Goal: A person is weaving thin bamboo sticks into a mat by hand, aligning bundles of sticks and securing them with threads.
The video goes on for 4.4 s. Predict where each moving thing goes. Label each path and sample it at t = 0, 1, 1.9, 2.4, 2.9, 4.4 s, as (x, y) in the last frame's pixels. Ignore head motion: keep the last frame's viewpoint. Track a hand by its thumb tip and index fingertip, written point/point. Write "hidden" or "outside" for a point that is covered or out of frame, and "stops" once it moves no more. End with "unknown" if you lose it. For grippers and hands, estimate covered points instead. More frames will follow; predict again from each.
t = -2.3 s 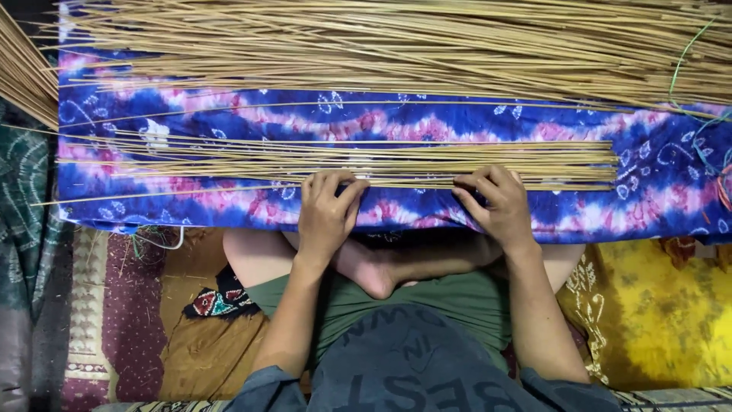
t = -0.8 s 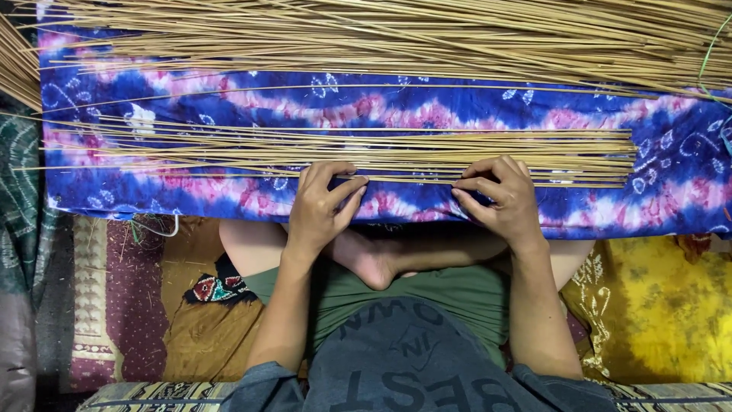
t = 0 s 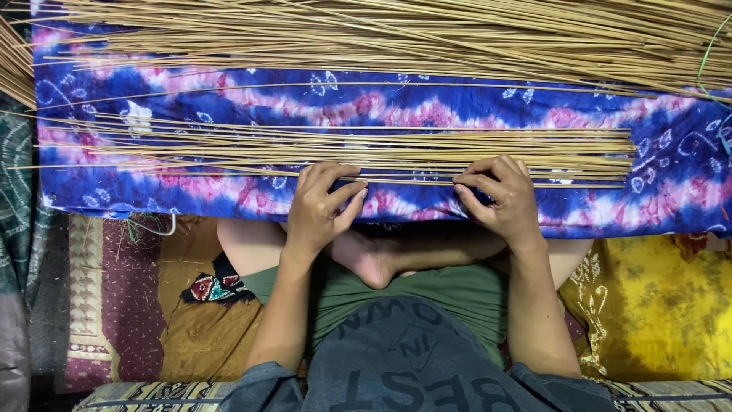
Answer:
left hand: (365, 190)/(364, 189) (364, 185)/(367, 171) (361, 180)/(363, 176) (369, 187)/(363, 182) (366, 191)/(354, 180) (355, 190)/(353, 182)

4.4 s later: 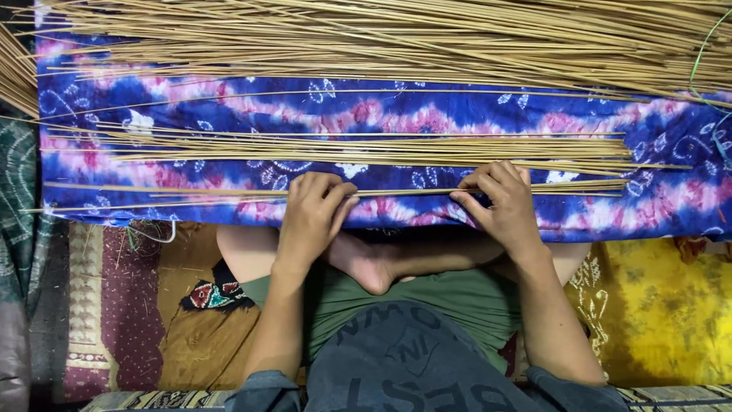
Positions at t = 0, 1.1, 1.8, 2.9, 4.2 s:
left hand: (356, 198)/(355, 190) (358, 199)/(358, 194) (373, 160)/(376, 159) (375, 158)/(369, 152) (372, 159)/(370, 161)
right hand: (452, 193)/(461, 189) (494, 199)/(491, 193) (458, 161)/(459, 153) (456, 159)/(461, 154) (465, 156)/(463, 153)

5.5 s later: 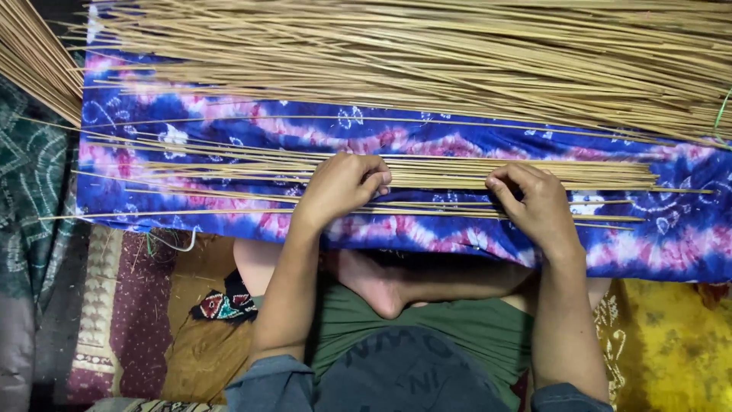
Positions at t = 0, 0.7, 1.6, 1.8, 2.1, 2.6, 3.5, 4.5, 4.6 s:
left hand: (384, 179)/(384, 185) (383, 180)/(384, 184) (380, 182)/(375, 190) (382, 180)/(377, 189) (379, 182)/(381, 187) (385, 193)/(386, 180) (331, 183)/(331, 179) (347, 191)/(350, 186) (354, 197)/(355, 187)
right hand: (491, 182)/(489, 183) (490, 184)/(491, 183) (488, 185)/(491, 181) (488, 185)/(491, 181) (489, 186)/(491, 182) (487, 185)/(490, 181) (607, 186)/(626, 186) (512, 207)/(514, 196) (504, 212)/(505, 199)

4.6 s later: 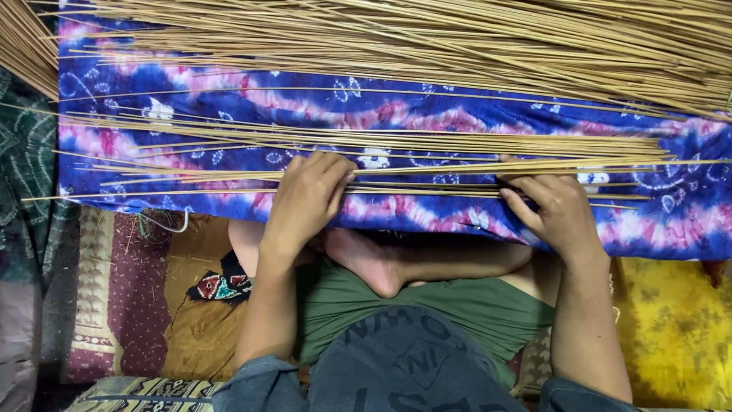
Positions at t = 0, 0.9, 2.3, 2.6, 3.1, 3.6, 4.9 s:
left hand: (350, 177)/(352, 167) (367, 197)/(369, 185) (396, 164)/(400, 150) (397, 162)/(398, 145) (401, 158)/(396, 153) (401, 149)/(398, 144) (391, 157)/(394, 162)
right hand: (505, 192)/(506, 179) (499, 206)/(504, 183) (478, 167)/(480, 152) (476, 168)/(480, 147) (478, 164)/(483, 158) (478, 155)/(484, 153) (488, 165)/(487, 163)

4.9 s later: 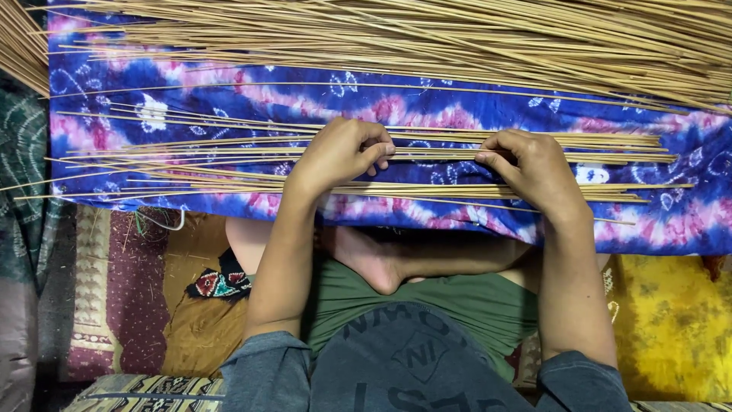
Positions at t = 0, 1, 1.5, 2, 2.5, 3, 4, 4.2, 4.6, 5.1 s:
small bundle of thin bamboo sticks: (395, 166) (389, 181) (391, 180) (391, 185) (391, 184) (394, 183) (386, 183) stops
left hand: (387, 151)/(390, 156) (389, 194)/(388, 174) (391, 187)/(391, 169) (395, 190)/(395, 166) (387, 175)/(383, 157) (366, 132)/(359, 105) (375, 141)/(370, 126) (377, 143)/(372, 126) (377, 142)/(373, 126) (392, 218)/(396, 186)
right hand: (484, 159)/(484, 158) (474, 202)/(476, 177) (476, 144)/(477, 126) (482, 147)/(490, 140) (486, 150)/(487, 151) (479, 154)/(479, 148) (481, 157)/(482, 158) (484, 155)/(485, 159) (484, 153)/(486, 157) (494, 156)/(502, 161)

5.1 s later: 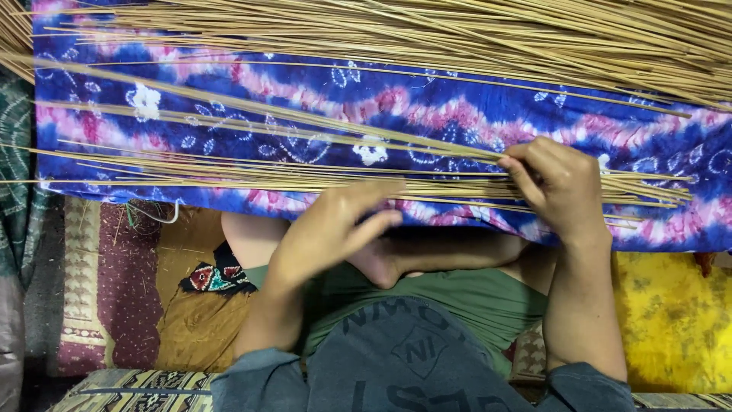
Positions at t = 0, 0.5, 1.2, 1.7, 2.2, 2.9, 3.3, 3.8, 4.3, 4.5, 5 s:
small bundle of thin bamboo sticks: (389, 180) (392, 187) (385, 198) (361, 194) (618, 28) (642, 42) (653, 36) (639, 21) (687, 34) (374, 9) (407, 131)
left hand: (397, 218)/(401, 184) (367, 207)/(374, 173) (369, 205)/(363, 194) (346, 196)/(352, 194) (347, 243)/(345, 211) (515, 149)/(491, 152) (510, 149)/(477, 166) (512, 150)/(483, 171) (518, 180)/(518, 138) (493, 245)/(504, 232) (335, 130)/(331, 107)
right hand: (502, 154)/(510, 159) (478, 202)/(483, 179) (479, 204)/(482, 184) (479, 207)/(483, 190) (600, 66)/(588, 83) (478, 112)/(487, 104) (503, 116)/(519, 132) (518, 90)/(525, 124) (593, 143)/(531, 136) (544, 136)/(556, 138) (552, 156)/(580, 143)

